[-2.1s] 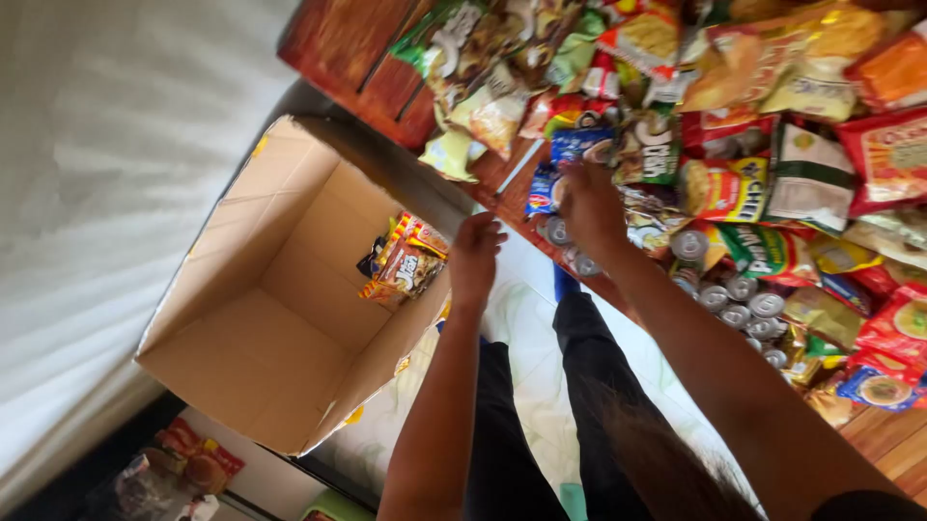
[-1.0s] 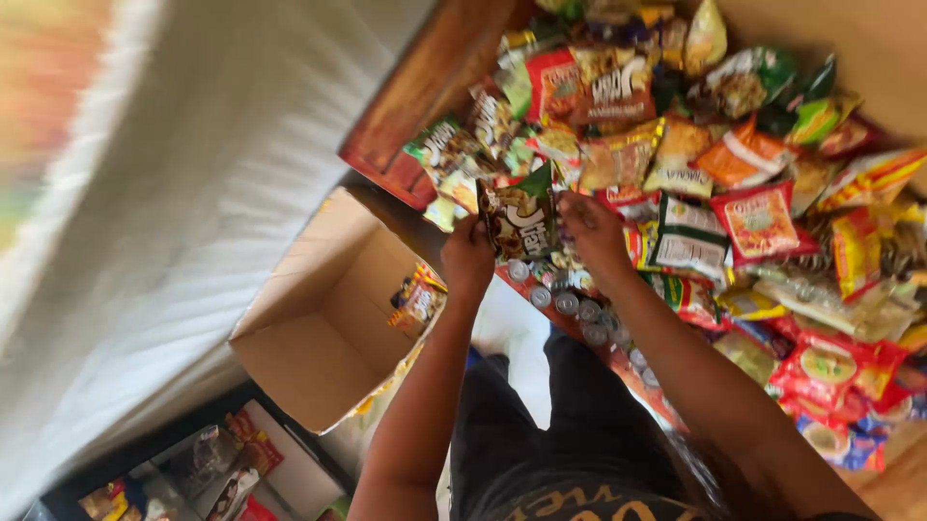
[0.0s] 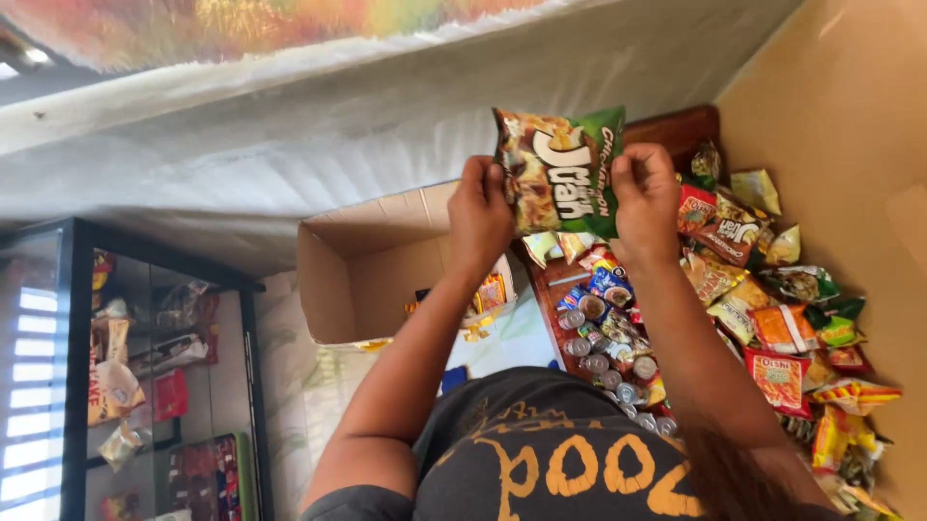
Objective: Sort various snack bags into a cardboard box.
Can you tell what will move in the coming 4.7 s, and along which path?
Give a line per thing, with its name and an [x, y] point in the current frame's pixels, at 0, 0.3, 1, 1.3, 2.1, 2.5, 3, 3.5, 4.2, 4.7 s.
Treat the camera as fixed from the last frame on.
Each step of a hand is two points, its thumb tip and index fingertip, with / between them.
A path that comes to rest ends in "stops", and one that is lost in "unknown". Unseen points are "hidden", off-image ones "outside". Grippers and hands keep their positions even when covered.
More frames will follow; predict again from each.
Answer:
green Mang Juan chicharron bag: [559, 174] [544, 181] [548, 208] [532, 227] [525, 213] [528, 227] [536, 275] [541, 248] [536, 246] [538, 229]
left hand: [496, 165]/[496, 169] [481, 173]/[488, 180] [478, 186]/[478, 188] [469, 187]/[465, 186] [461, 191]/[459, 186] [469, 207]/[464, 205] [520, 257]/[504, 229] [541, 248]/[527, 220] [483, 209]/[485, 211] [483, 208]/[498, 212]
right hand: [617, 155]/[624, 155] [607, 176]/[611, 179] [606, 162]/[610, 167] [589, 180]/[601, 186] [581, 212]/[575, 214] [592, 206]/[603, 209] [558, 227]/[556, 216] [538, 237]/[541, 219] [587, 218]/[587, 202] [594, 195]/[602, 185]

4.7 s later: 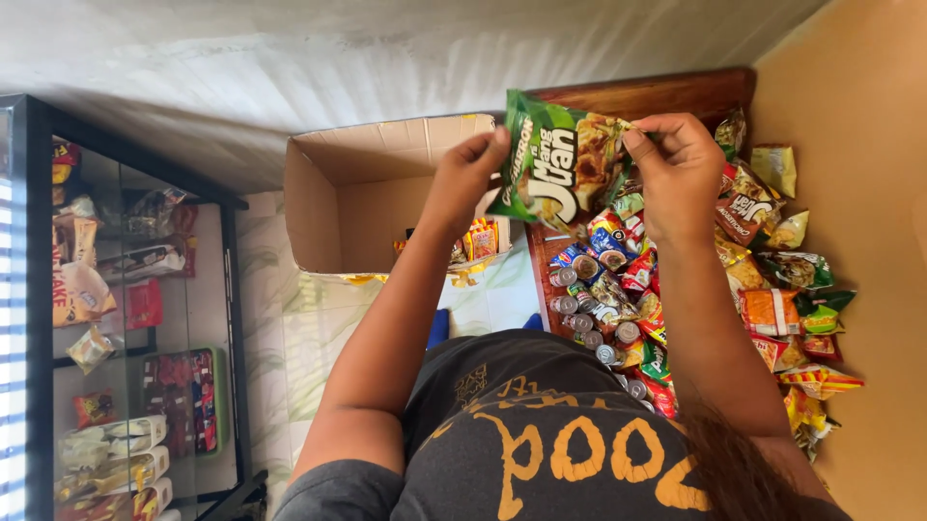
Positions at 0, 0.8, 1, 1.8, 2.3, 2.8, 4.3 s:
green Mang Juan chicharron bag: [561, 164] [547, 155] [541, 165] [550, 179] [559, 193] [550, 203] [429, 192]
left hand: [502, 133]/[516, 140] [483, 141]/[495, 152] [495, 138]/[496, 150] [532, 196]/[504, 156] [531, 201]/[519, 185] [530, 222]/[497, 187] [421, 217]/[399, 188]
right hand: [627, 134]/[638, 124] [594, 171]/[604, 168] [580, 183]/[605, 159] [574, 196]/[560, 179] [573, 212]/[568, 189] [572, 213]/[565, 194] [455, 202]/[452, 196]

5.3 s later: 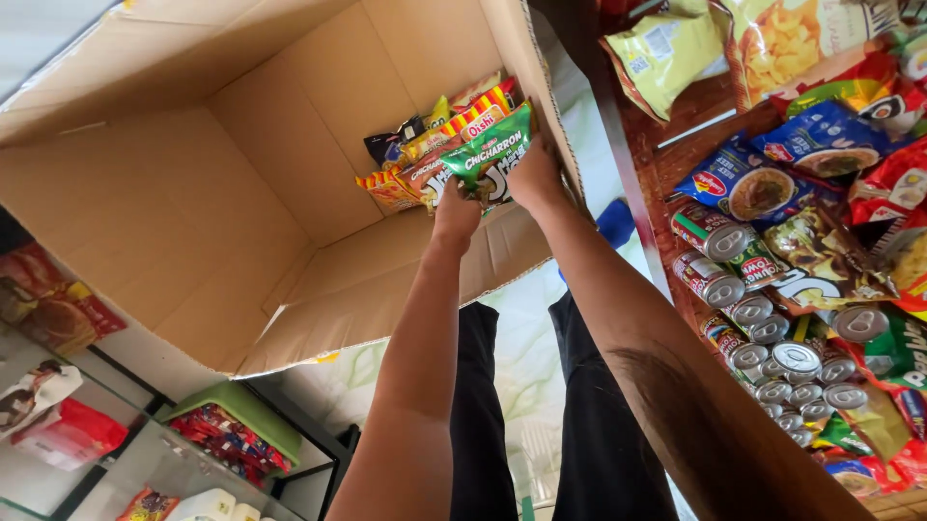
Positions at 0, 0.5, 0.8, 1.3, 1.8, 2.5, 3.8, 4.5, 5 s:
green Mang Juan chicharron bag: [490, 159] [499, 158] [468, 177] stops
yellow Oishi Cracklings bag: [794, 38] [794, 38] [789, 15] outside hidden hidden hidden hidden hidden
left hand: [482, 201]/[473, 173] [475, 185]/[459, 162] [563, 163]/[559, 142] outside unknown
right hand: [520, 161]/[532, 140] [574, 167]/[585, 133] [786, 21]/[839, 23] outside unknown

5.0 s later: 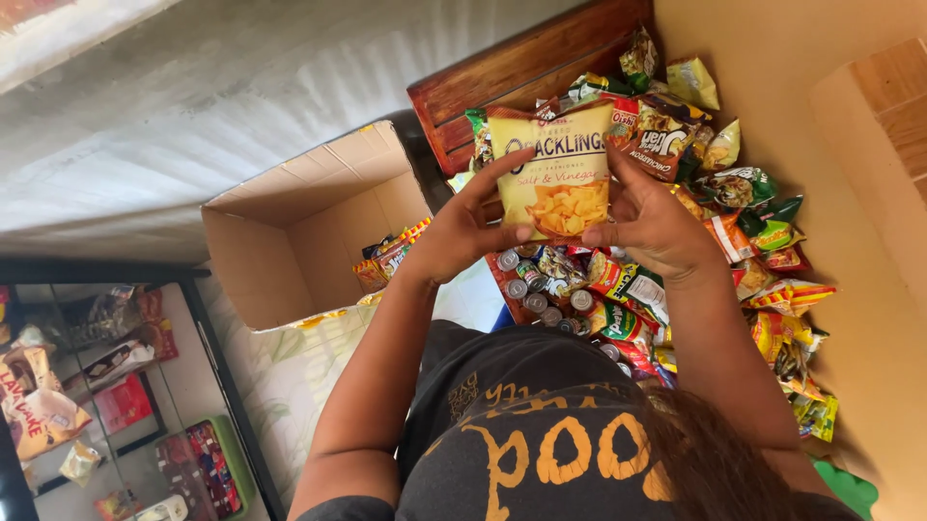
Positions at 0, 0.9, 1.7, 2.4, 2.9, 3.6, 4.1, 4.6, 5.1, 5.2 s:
yellow Oishi Cracklings bag: [553, 174] [551, 196] [541, 176] [532, 206] [528, 198] [518, 204] [549, 139] [501, 208] [502, 226] [489, 233]
left hand: [532, 237]/[529, 154] [539, 274]/[518, 164] [540, 255]/[501, 156] [507, 157]/[502, 145] [475, 142]/[475, 154] [451, 160]/[465, 170] [454, 186]/[465, 189] [494, 211]/[493, 190] [471, 212]/[471, 194] [462, 219]/[460, 208]
right hand: [586, 235]/[585, 141] [592, 244]/[585, 179] [603, 211]/[594, 194] [584, 212]/[578, 185] [590, 188]/[589, 179] [583, 203]/[584, 192] [573, 194]/[575, 188] [556, 207]/[560, 189] [541, 216]/[539, 188] [528, 218]/[524, 190]

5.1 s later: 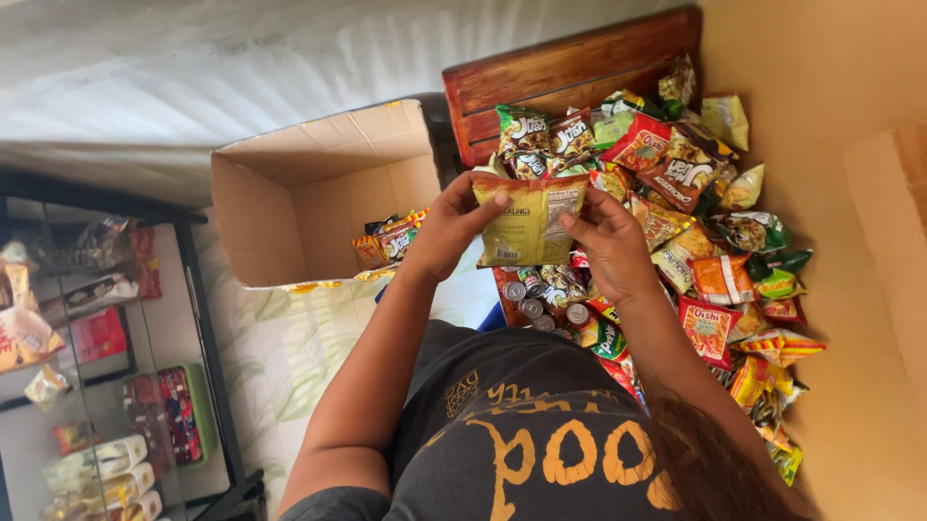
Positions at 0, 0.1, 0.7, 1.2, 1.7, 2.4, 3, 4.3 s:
yellow Oishi Cracklings bag: [527, 220] [512, 223] [456, 252] [432, 196] [377, 203] [409, 196] [414, 174] [414, 174]
yellow Oishi Cracklings bag: [492, 166] [492, 166] [492, 166] [492, 166] [492, 166] [492, 166] [492, 166] [573, 146]
left hand: [503, 199]/[505, 181] [491, 204]/[491, 192] [423, 217]/[429, 210] [459, 242]/[430, 187] [368, 204]/[360, 196] [400, 221]/[403, 211] [408, 210]/[406, 199] [537, 195]/[535, 171]
right hand: [569, 219]/[572, 190] [556, 217]/[558, 188] [502, 209]/[505, 194] [417, 221]/[420, 203] [417, 212]/[418, 196] [426, 211]/[426, 196] [424, 206]/[428, 185] [564, 198]/[570, 185]

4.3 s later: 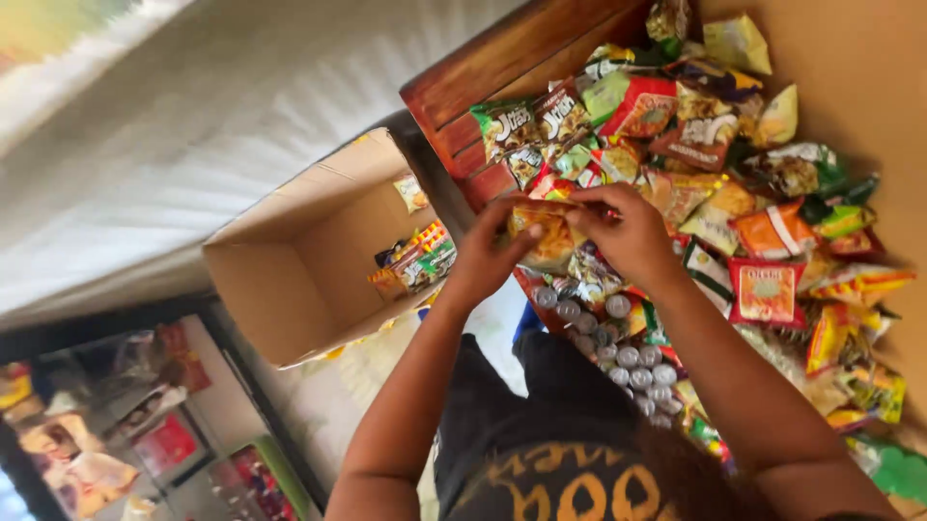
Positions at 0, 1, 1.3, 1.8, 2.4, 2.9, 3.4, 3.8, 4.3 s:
yellow Oishi Cracklings bag: [546, 234] [514, 256] [517, 264] [515, 265] [469, 232] [514, 280] [516, 279] [475, 247] [484, 251]
left hand: [536, 237]/[524, 205] [443, 229]/[449, 220] [425, 237]/[424, 235] [426, 226]/[456, 224] [441, 251]/[372, 224] [509, 339]/[484, 270] [499, 339]/[460, 253] [464, 293]/[411, 222] [494, 349]/[405, 244]
right hand: [570, 224]/[573, 205] [577, 236]/[580, 224] [592, 242]/[601, 245] [594, 219]/[584, 215] [565, 267]/[586, 238] [547, 312]/[539, 216] [554, 307]/[549, 212] [550, 307]/[541, 214] [556, 287]/[546, 229]

